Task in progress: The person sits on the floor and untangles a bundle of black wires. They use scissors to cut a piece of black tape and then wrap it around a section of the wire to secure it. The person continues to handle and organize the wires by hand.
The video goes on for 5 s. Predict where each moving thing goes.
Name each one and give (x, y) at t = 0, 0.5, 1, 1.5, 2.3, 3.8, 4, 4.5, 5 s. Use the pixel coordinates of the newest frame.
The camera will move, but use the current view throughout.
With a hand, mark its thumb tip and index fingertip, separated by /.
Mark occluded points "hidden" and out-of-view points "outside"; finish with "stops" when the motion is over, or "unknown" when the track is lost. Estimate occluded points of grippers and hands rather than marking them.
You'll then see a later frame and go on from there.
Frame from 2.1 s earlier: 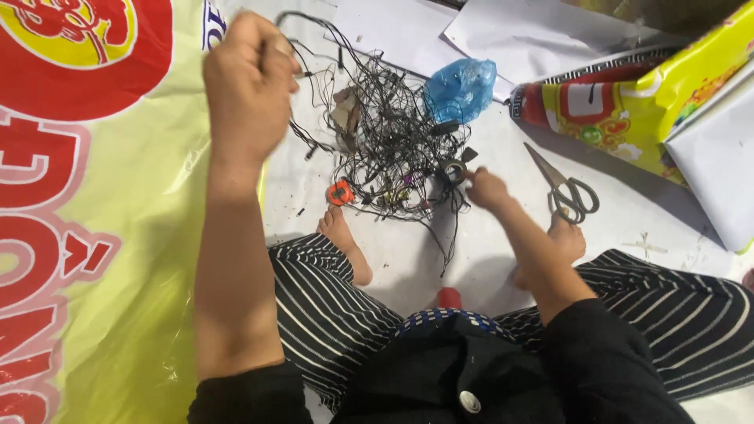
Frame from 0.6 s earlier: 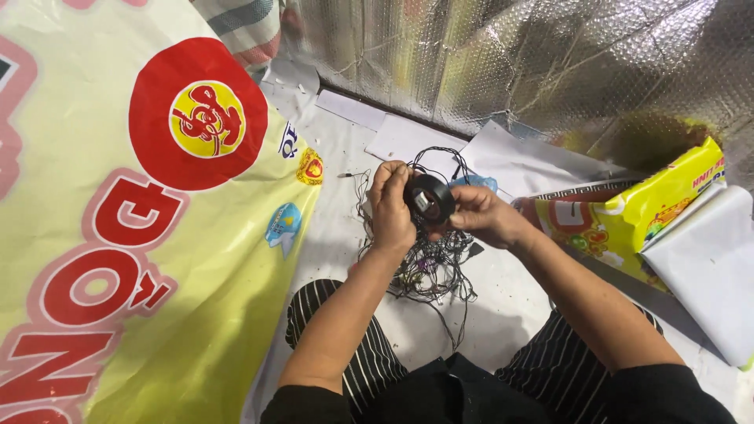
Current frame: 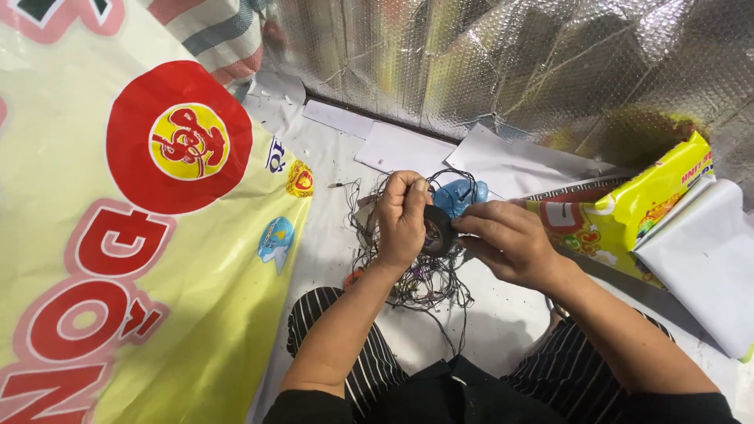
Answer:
tangled black wire bundle: (418, 265) (425, 267) (426, 270) (429, 272) (429, 270) (421, 265) (425, 269) (444, 264) (447, 265)
roll of black tape: (434, 232) (437, 236) (436, 244) (433, 252) (428, 241) (431, 271) (437, 263) (431, 235) (436, 236)
left hand: (420, 181)/(428, 189) (431, 187)/(436, 196) (445, 200)/(448, 209) (459, 212)/(462, 218) (438, 197)/(442, 204) (454, 233)/(458, 236) (449, 218)/(451, 226) (440, 213)/(443, 214) (447, 216)/(448, 214)
right hand: (459, 238)/(458, 225) (468, 233)/(466, 230) (466, 240)/(467, 237) (474, 243)/(479, 246) (465, 240)/(460, 237) (472, 249)/(471, 248) (480, 241)/(479, 239) (483, 225)/(479, 233) (462, 234)/(468, 241)

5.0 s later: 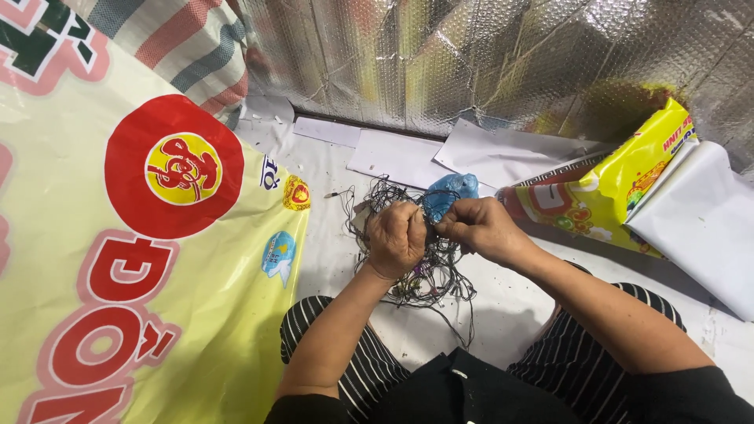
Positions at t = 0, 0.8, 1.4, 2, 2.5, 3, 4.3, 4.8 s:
roll of black tape: (425, 233) (421, 224) (422, 228) (431, 230) (431, 227) (430, 227) (436, 219) (431, 214)
left hand: (418, 213)/(420, 211) (409, 203)/(412, 202) (410, 197)/(415, 199) (423, 204)/(423, 201) (417, 202)/(420, 200) (422, 204)/(423, 200) (419, 194)/(423, 194) (414, 187)/(419, 186)
right hand: (439, 228)/(446, 235) (449, 220)/(452, 225) (446, 217)/(447, 229) (439, 224)/(441, 216) (448, 224)/(448, 215) (438, 226)/(445, 227) (441, 217)/(447, 218) (443, 216)/(445, 208)

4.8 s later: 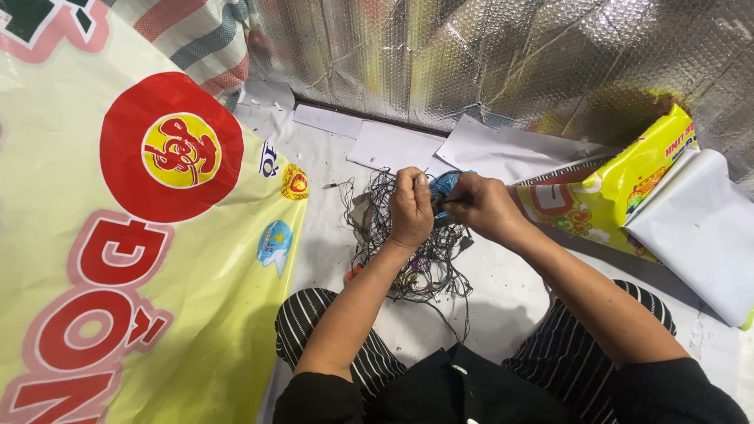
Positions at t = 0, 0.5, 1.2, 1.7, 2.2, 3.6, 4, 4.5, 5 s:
roll of black tape: (436, 206) (442, 206) hidden hidden hidden hidden hidden hidden (462, 201)
left hand: (420, 178)/(425, 178) (430, 180)/(433, 180) (429, 179)/(431, 179) (431, 177)/(432, 175) (433, 172)/(435, 169) (436, 176)/(436, 176) (438, 175)/(439, 173) (449, 184)/(450, 180) (405, 165)/(411, 165)
right hand: (448, 209)/(450, 201) (440, 216)/(442, 202) (447, 203)/(450, 206) (445, 195)/(446, 193) (449, 204)/(447, 195) (445, 208)/(445, 202) (445, 199)/(454, 197) (455, 191)/(451, 193) (468, 180)/(466, 192)

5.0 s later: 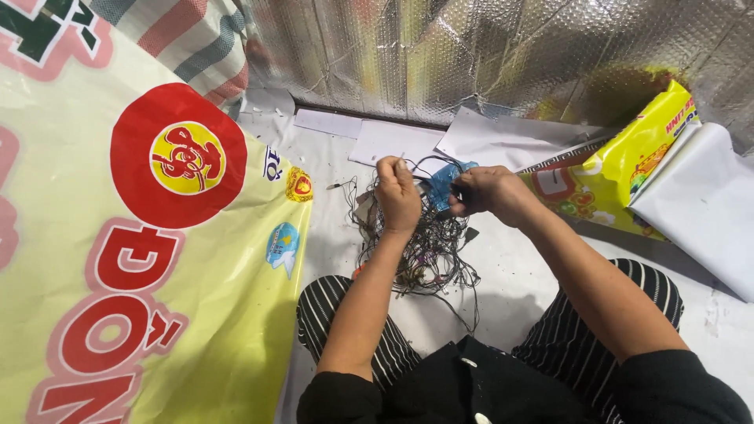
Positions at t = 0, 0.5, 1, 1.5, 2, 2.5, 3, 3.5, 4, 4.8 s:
tangled black wire bundle: (424, 240) (418, 239) (416, 237) (419, 240) (420, 237) (407, 222) stops
roll of black tape: (455, 196) (441, 212) (452, 221) (497, 300) (503, 274) stops
short strip of black tape: (461, 187) (468, 186) (462, 202) (482, 188) (511, 168) (481, 194) (482, 193) (480, 180) (464, 209) (472, 208)
left hand: (397, 163)/(404, 164) (415, 172)/(420, 176) (402, 182)/(408, 181) (411, 186)/(416, 192) (431, 197)/(436, 202) (456, 205)/(460, 213) (457, 209)/(460, 213) (456, 208)/(458, 211) (455, 210)/(461, 208) (459, 207)/(463, 207)
right hand: (460, 175)/(459, 187) (458, 207)/(455, 177) (457, 223)/(458, 189) (501, 296)/(490, 267) (494, 192)/(516, 144) (463, 218)/(479, 178) (470, 211)/(481, 176) (475, 219)/(482, 166) (476, 227)/(457, 193) (482, 205)/(468, 191)

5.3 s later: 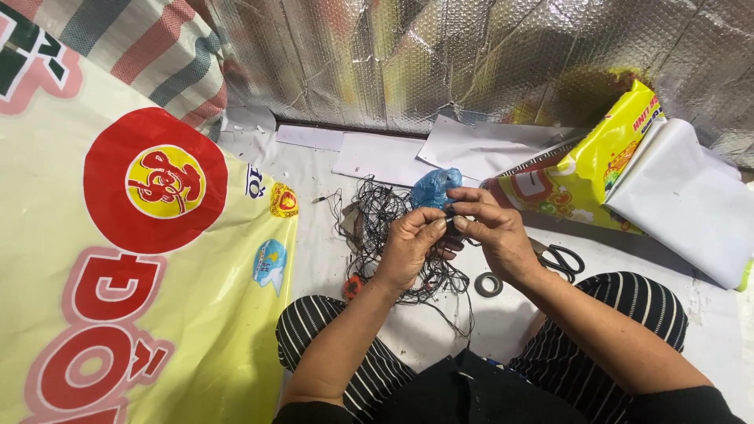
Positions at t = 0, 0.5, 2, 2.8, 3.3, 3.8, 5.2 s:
left hand: (442, 221)/(447, 221) (445, 223)/(448, 222) (449, 230)/(454, 241) (450, 234)/(454, 243) (446, 226)/(457, 235) (461, 243)/(456, 233) (447, 231)/(449, 237)
right hand: (454, 221)/(447, 205) (451, 225)/(446, 215) (461, 240)/(460, 232) (475, 226)/(471, 221) (459, 230)/(466, 226) (457, 229)/(463, 229) (462, 232)/(462, 238)

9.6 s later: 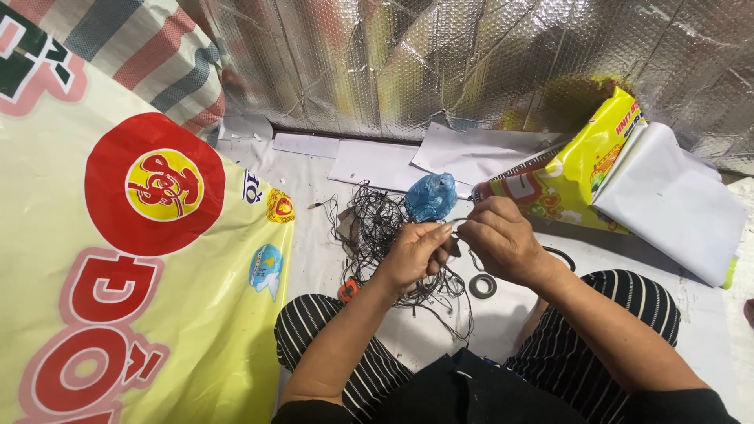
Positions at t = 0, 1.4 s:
left hand: (447, 223)/(452, 250) (446, 227)/(452, 235)

